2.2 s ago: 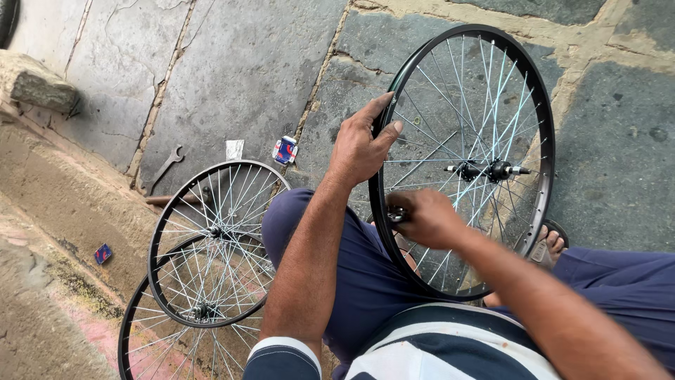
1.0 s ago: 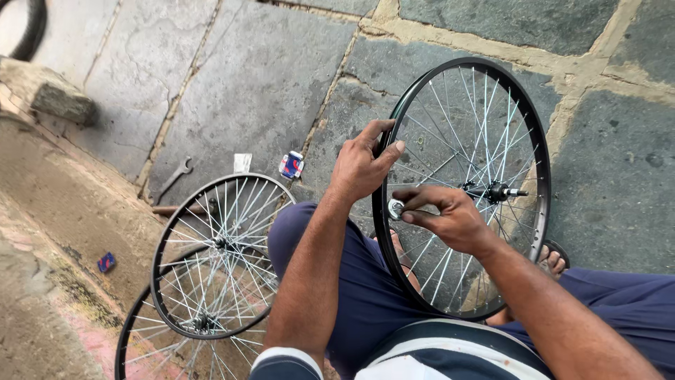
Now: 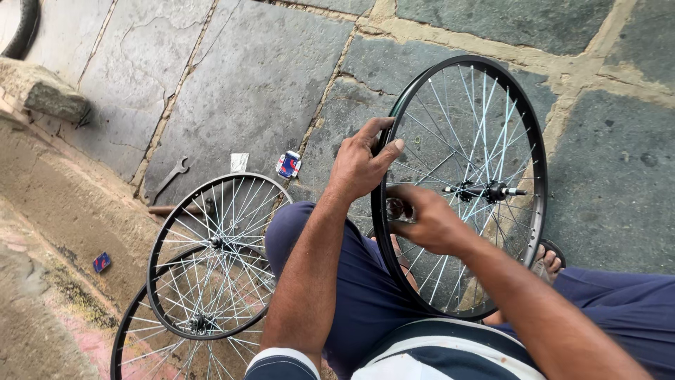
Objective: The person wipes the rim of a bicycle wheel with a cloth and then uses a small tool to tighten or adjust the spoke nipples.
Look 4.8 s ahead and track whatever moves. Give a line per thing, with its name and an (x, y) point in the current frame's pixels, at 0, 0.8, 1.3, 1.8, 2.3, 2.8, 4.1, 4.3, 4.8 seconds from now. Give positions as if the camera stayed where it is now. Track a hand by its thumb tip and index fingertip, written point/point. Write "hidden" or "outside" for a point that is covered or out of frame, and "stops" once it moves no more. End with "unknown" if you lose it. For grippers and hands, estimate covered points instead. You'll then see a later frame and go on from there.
black-rimmed spoked bicycle wheel: (462, 189) (461, 188) (461, 187) (453, 197) (460, 183) (459, 188) (449, 203) (455, 198) (458, 195)
small round metal spoke wrench: (397, 209) (397, 212) (392, 207) (390, 225) (408, 215) (397, 225) (386, 236) (388, 228) (391, 226)
left hand: (402, 142)/(392, 122) (402, 141)/(393, 122) (401, 142)/(390, 123) (400, 133)/(386, 113) (399, 141)/(390, 115) (400, 144)/(390, 116) (388, 160)/(378, 133) (394, 154)/(386, 125) (397, 151)/(389, 122)
right hand: (394, 223)/(393, 201) (386, 220)/(388, 199) (389, 221)/(383, 192) (389, 241)/(383, 233) (408, 232)/(407, 219) (394, 236)/(394, 214) (384, 250)/(380, 222) (386, 247)/(398, 235) (391, 245)/(388, 209)

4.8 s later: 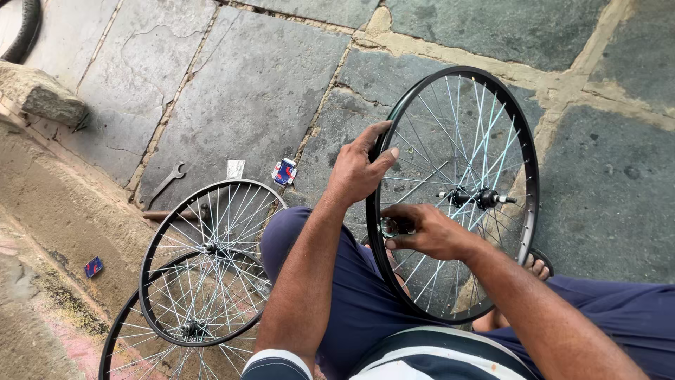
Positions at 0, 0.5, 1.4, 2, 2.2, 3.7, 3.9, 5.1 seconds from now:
small round metal spoke wrench: (389, 226) (394, 246) (398, 221) (394, 219) (393, 219) (393, 220) (396, 223) (392, 216)
left hand: (396, 152)/(388, 125) (402, 142)/(391, 118) (398, 149)/(392, 133) (396, 146)/(389, 132) (398, 147)/(391, 133) (398, 141)/(390, 130) (401, 131)/(390, 117) (394, 150)/(385, 130)
right hand: (389, 244)/(386, 210) (390, 247)/(388, 243) (401, 223)/(393, 214) (384, 245)/(380, 216) (396, 212)/(401, 202) (386, 234)/(378, 210) (394, 228)/(390, 206) (394, 233)/(393, 205)

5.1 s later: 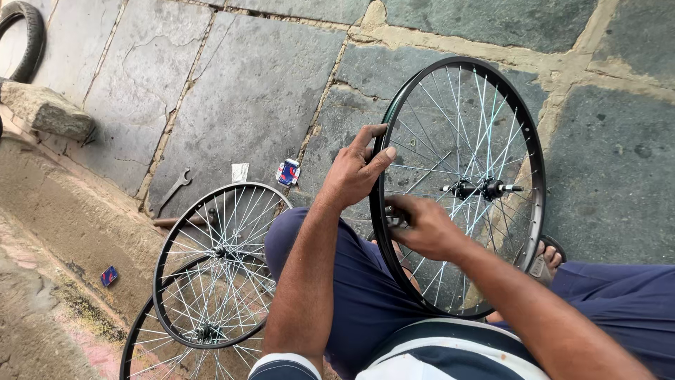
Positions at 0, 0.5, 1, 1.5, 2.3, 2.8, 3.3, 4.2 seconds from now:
small round metal spoke wrench: (394, 215) (393, 218) (398, 218) (399, 221) (397, 255) (396, 218) (396, 228) (392, 224)
right hand: (397, 232)/(394, 205) (395, 221)/(389, 218) (386, 241)/(379, 216) (395, 222)/(401, 201) (391, 259)/(394, 253) (399, 224)/(400, 218) (402, 223)/(398, 212) (383, 242)/(368, 219)

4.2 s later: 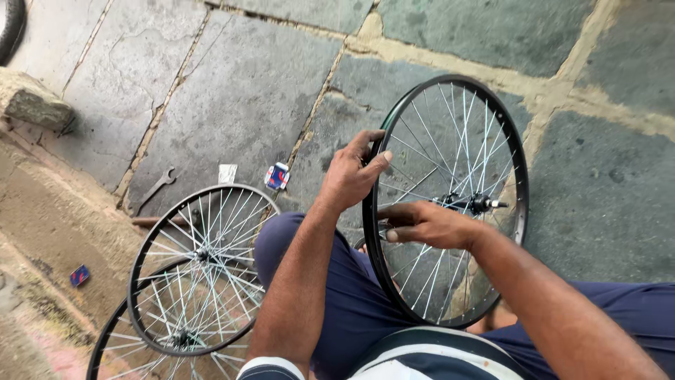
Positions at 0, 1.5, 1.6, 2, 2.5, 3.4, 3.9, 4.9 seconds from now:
left hand: (390, 154)/(381, 133) (392, 143)/(384, 141) (393, 144)/(384, 142) (392, 144)/(384, 141) (389, 143)/(383, 140) (404, 141)/(392, 117) (389, 155)/(381, 147) (389, 158)/(381, 147)
right hand: (376, 247)/(362, 224) (387, 242)/(394, 228) (396, 240)/(395, 220) (397, 241)/(395, 218) (389, 243)/(382, 216) (392, 242)/(388, 233) (396, 227)/(390, 219) (384, 238)/(391, 224)

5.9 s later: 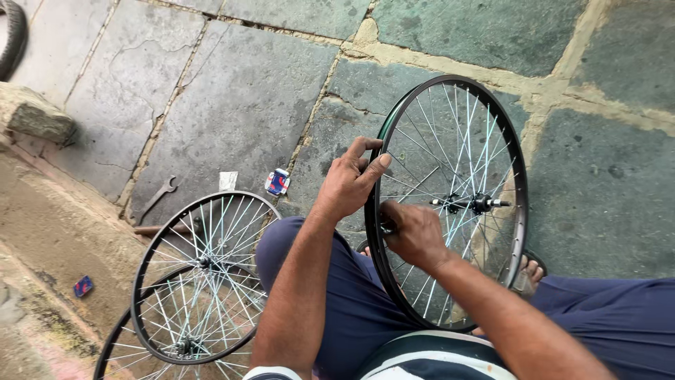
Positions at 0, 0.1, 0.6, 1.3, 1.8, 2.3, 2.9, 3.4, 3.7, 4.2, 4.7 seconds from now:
black-rimmed spoked bicycle wheel: (448, 203) (450, 198) (451, 197) (446, 204) (451, 186) (452, 192) (450, 195) (449, 194) (448, 193) (447, 194) (453, 199)
small round metal spoke wrench: (387, 224) (390, 221) (390, 216) (385, 231) (394, 245) (403, 213) (387, 227) (386, 225) (388, 228) (384, 227) (395, 250)
left hand: (389, 155)/(379, 146) (388, 154)/(378, 146) (390, 154)/(380, 144) (389, 140)/(376, 133) (390, 140)/(380, 126) (388, 159)/(375, 145) (386, 163)/(374, 149) (387, 160)/(373, 147) (385, 162)/(371, 148) (383, 160)/(369, 148) (394, 143)/(384, 125)
right hand: (389, 216)/(393, 207) (379, 241)/(377, 218) (383, 241)/(386, 221) (382, 247)/(381, 236) (394, 257)/(400, 246) (396, 225)/(399, 211) (391, 233)/(393, 215) (390, 242)/(387, 213) (387, 233)/(390, 214) (384, 237)/(387, 218) (393, 256)/(391, 251)

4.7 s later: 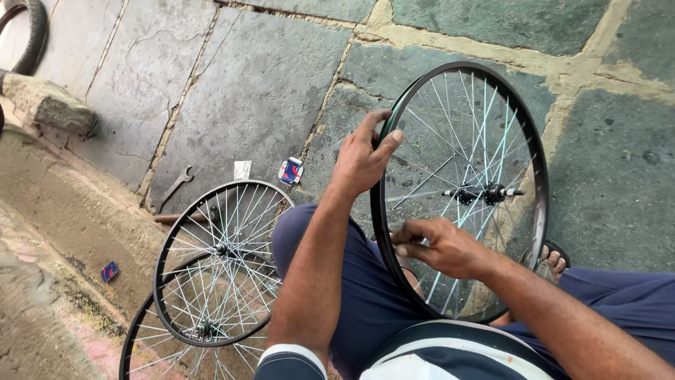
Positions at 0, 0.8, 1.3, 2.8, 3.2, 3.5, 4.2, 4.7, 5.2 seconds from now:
black-rimmed spoked bicycle wheel: (462, 193) (462, 185) (464, 189) (462, 181) (453, 187) (459, 178) (470, 178) stops
small round metal spoke wrench: (401, 245) (398, 213) (397, 217) (399, 210) (405, 257) (410, 222) stops
right hand: (399, 251)/(398, 246) (393, 226)/(397, 209) (408, 225)/(402, 202) (400, 216)/(404, 199) (406, 265)/(401, 256) (412, 237)/(410, 224) (403, 238)/(396, 231) (403, 240)/(409, 226) (408, 238)/(407, 207)

